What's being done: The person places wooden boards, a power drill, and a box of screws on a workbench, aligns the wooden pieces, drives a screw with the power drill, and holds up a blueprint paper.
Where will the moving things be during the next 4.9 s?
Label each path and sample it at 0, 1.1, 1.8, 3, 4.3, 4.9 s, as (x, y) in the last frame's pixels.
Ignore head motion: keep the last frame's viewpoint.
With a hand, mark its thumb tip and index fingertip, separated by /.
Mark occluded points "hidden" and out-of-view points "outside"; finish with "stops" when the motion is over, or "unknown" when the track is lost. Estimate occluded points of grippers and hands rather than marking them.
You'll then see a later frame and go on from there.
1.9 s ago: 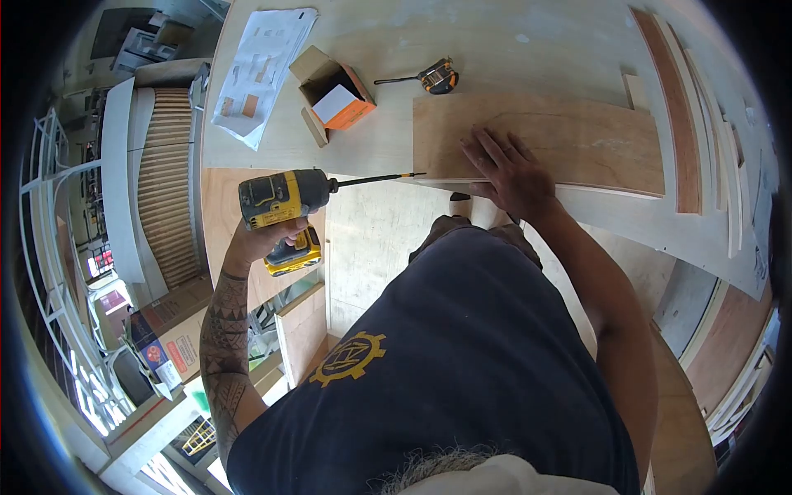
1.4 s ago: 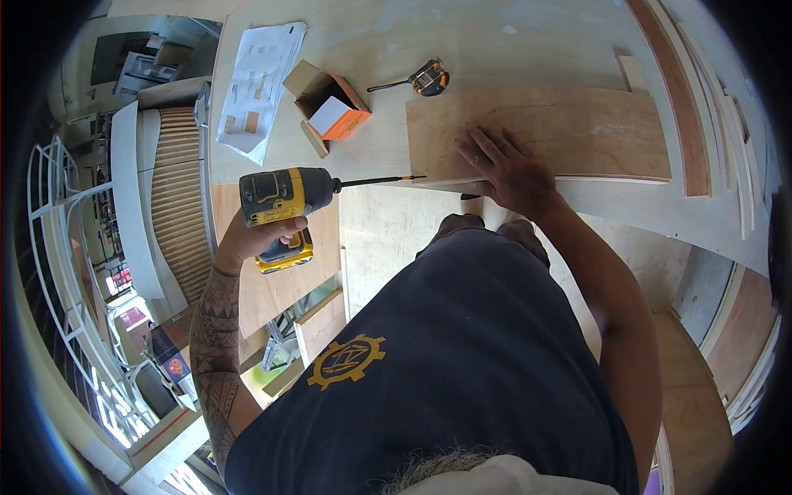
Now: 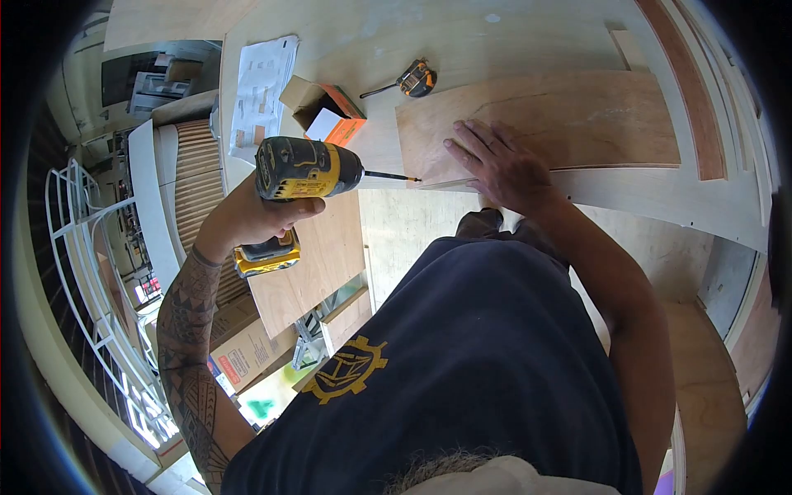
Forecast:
yellow and black power drill: (297, 183) (316, 213) (302, 242) (296, 248) (434, 315) (492, 280)
small black screw: hidden hidden hidden hidden (687, 278) (721, 387)
left hand: (323, 202)/(311, 198) (346, 231)/(330, 217) (322, 256)/(318, 242) (305, 248)/(301, 235) (493, 365)/(509, 335) (545, 352)/(576, 307)
right hand: (474, 177)/(451, 139) (472, 169)/(449, 146) (471, 180)/(452, 143) (317, 107)/(322, 102) (696, 293)/(692, 285) (718, 395)/(722, 387)

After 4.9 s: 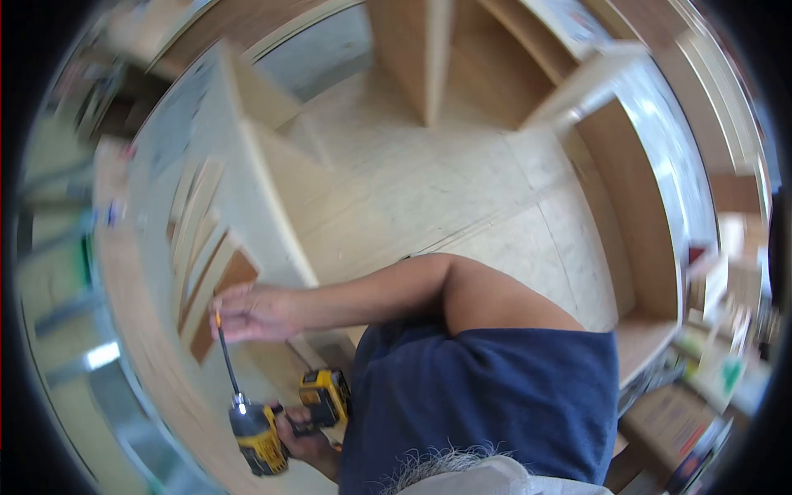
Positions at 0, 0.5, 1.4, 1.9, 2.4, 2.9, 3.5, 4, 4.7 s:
yellow and black power drill: (272, 431) (281, 428) (322, 417) (256, 423) (243, 405) stops
wide plywood board: (275, 369) (275, 369) (275, 369) (275, 369) (275, 369) (275, 369) (287, 365) (291, 360) (283, 362)
small black screw: (217, 306) (253, 274) stops
left hand: (276, 414)/(269, 399) (274, 411)/(264, 403) (308, 401)/(303, 399) (243, 408)/(239, 412) (232, 395)/(229, 399) (278, 333)/(264, 333) (263, 297)/(263, 298) (264, 292)/(268, 295) (272, 291)/(263, 297)
right hand: (217, 303)/(216, 305) (224, 288)/(228, 281) (233, 293)/(241, 282) (234, 288)/(241, 282) (235, 284)/(243, 279) (239, 279)/(245, 276) (249, 279)/(248, 281) (251, 276)/(248, 284) (262, 278)/(246, 280)

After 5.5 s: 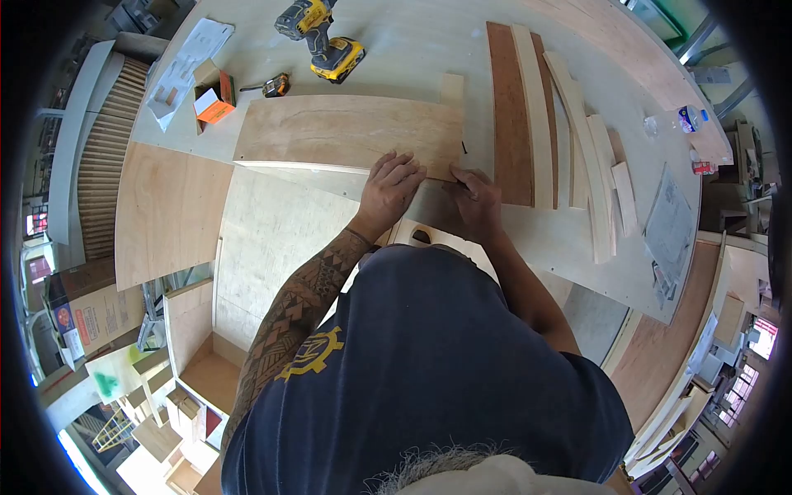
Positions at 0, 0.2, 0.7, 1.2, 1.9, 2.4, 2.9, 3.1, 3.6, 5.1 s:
small black screw: (464, 147) (464, 147) (464, 147) (465, 145) hidden hidden hidden hidden hidden (423, 167)
left hand: (419, 179)/(424, 168) (420, 180)/(424, 169) (421, 173)/(423, 166) (420, 175)/(424, 168) (415, 184)/(417, 173) (408, 182)/(410, 171) (409, 178)/(407, 172) (409, 179)/(408, 174) (412, 178)/(406, 175) (423, 181)/(431, 170)
right hand: (448, 183)/(452, 165) (449, 184)/(452, 164) (448, 181)/(453, 161) (468, 145)/(472, 138) (424, 166)/(427, 152) (413, 172)/(421, 153) (436, 194)/(444, 177) (443, 187)/(452, 174) (442, 183)/(453, 173) (451, 166)/(452, 168)

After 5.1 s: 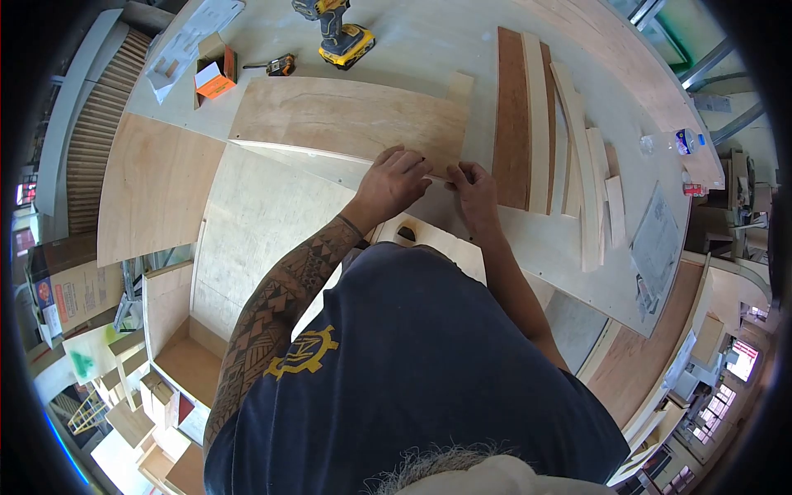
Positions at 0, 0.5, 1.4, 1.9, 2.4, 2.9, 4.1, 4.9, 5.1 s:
yellow and black power drill: (332, 21) (332, 21) (332, 21) (332, 21) (332, 21) (332, 21) (325, 6) (277, 207) (286, 211)
small black screw: (424, 160) (422, 165) (421, 151) (417, 25) outside outside outside (430, 156) (433, 166)
left hand: (422, 174)/(432, 164) (421, 175)/(426, 169) (422, 169)/(430, 155) outside outside outside (348, 3)/outside (309, 219)/(310, 186) (316, 231)/(314, 204)
right hand: (450, 163)/(450, 165) (450, 163)/(451, 165) (446, 163)/(453, 148) (451, 170)/(459, 152) (450, 175)/(457, 160) (452, 177)/(458, 158) (450, 169)/(458, 160) (447, 163)/(451, 153) (444, 164)/(449, 154)

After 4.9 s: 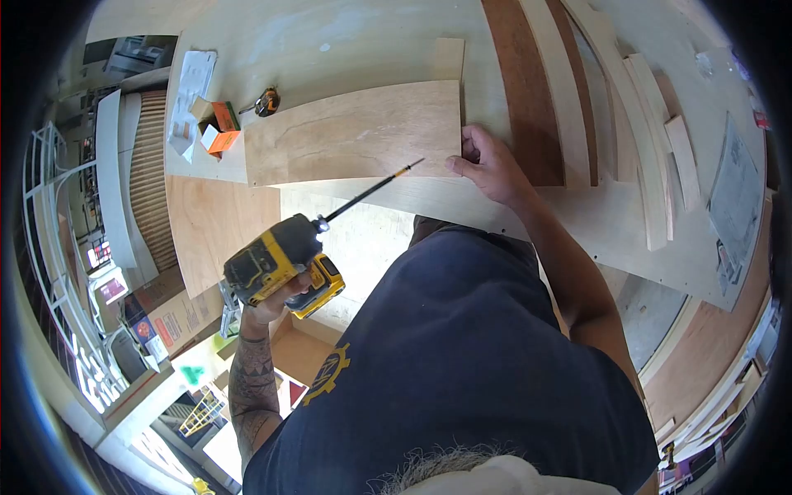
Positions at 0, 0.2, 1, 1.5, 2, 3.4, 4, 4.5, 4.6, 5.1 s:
yellow and black power drill: (282, 265) (292, 264) (297, 245) (300, 237) (330, 218) (356, 222) (356, 239) (279, 301) (284, 302) (295, 297)
small black screw: (418, 162) (428, 170) (439, 175) (442, 173) (454, 165) (453, 162) hidden hidden hidden hidden
left hand: (305, 274)/(298, 244) (316, 281)/(308, 257) (324, 269)/(311, 243) (326, 262)/(313, 236) (349, 253)/(347, 215) (376, 253)/(372, 216) (358, 282)/(350, 260) (284, 302)/(279, 292) (286, 300)/(284, 295) (298, 298)/(305, 303)
right hand: (447, 159)/(454, 141) (445, 159)/(454, 141) (446, 160)/(456, 142) (447, 160)/(456, 140) (447, 158)/(455, 141) (446, 158)/(455, 141) (450, 154)/(456, 144) (465, 153)/(473, 126) (465, 149)/(482, 116) (199, 170)/(195, 158)

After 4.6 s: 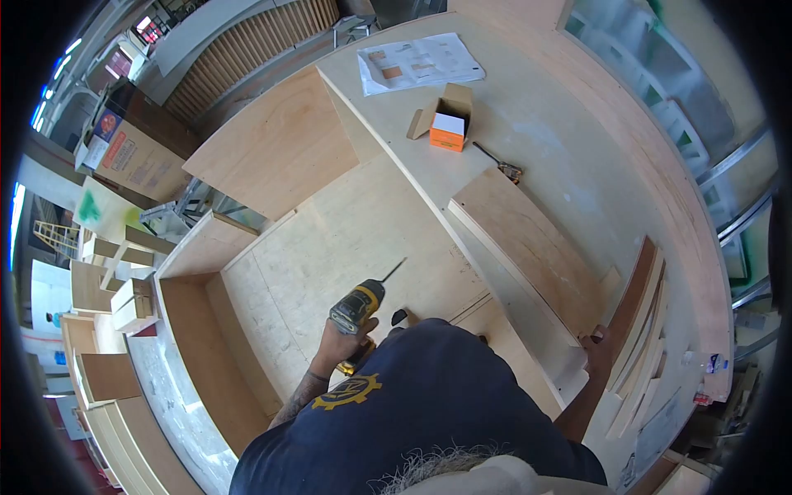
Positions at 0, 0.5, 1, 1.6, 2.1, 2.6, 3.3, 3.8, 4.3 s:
yellow and black power drill: (356, 314) (327, 305) (328, 327) (329, 349) (333, 346) (307, 308) (311, 276) (322, 290) (318, 286)
blueprint paper: (417, 62) (417, 62) (417, 62) (416, 67) (416, 74) (410, 42) (365, 51) (361, 51) (358, 51)
left hand: (376, 320)/(368, 310) (341, 313)/(336, 322) (338, 330)/(335, 338) (338, 326)/(335, 335) (334, 326)/(332, 335) (321, 309)/(320, 315) (321, 278)/(320, 289) (330, 290)/(329, 303) (329, 287)/(328, 299)
right hand: (581, 332)/(594, 321) (483, 158)/(488, 147) (449, 120)/(450, 117) (464, 61)/(477, 59) (457, 72)/(471, 68) (455, 50)/(462, 44) (407, 52)/(413, 42) stops

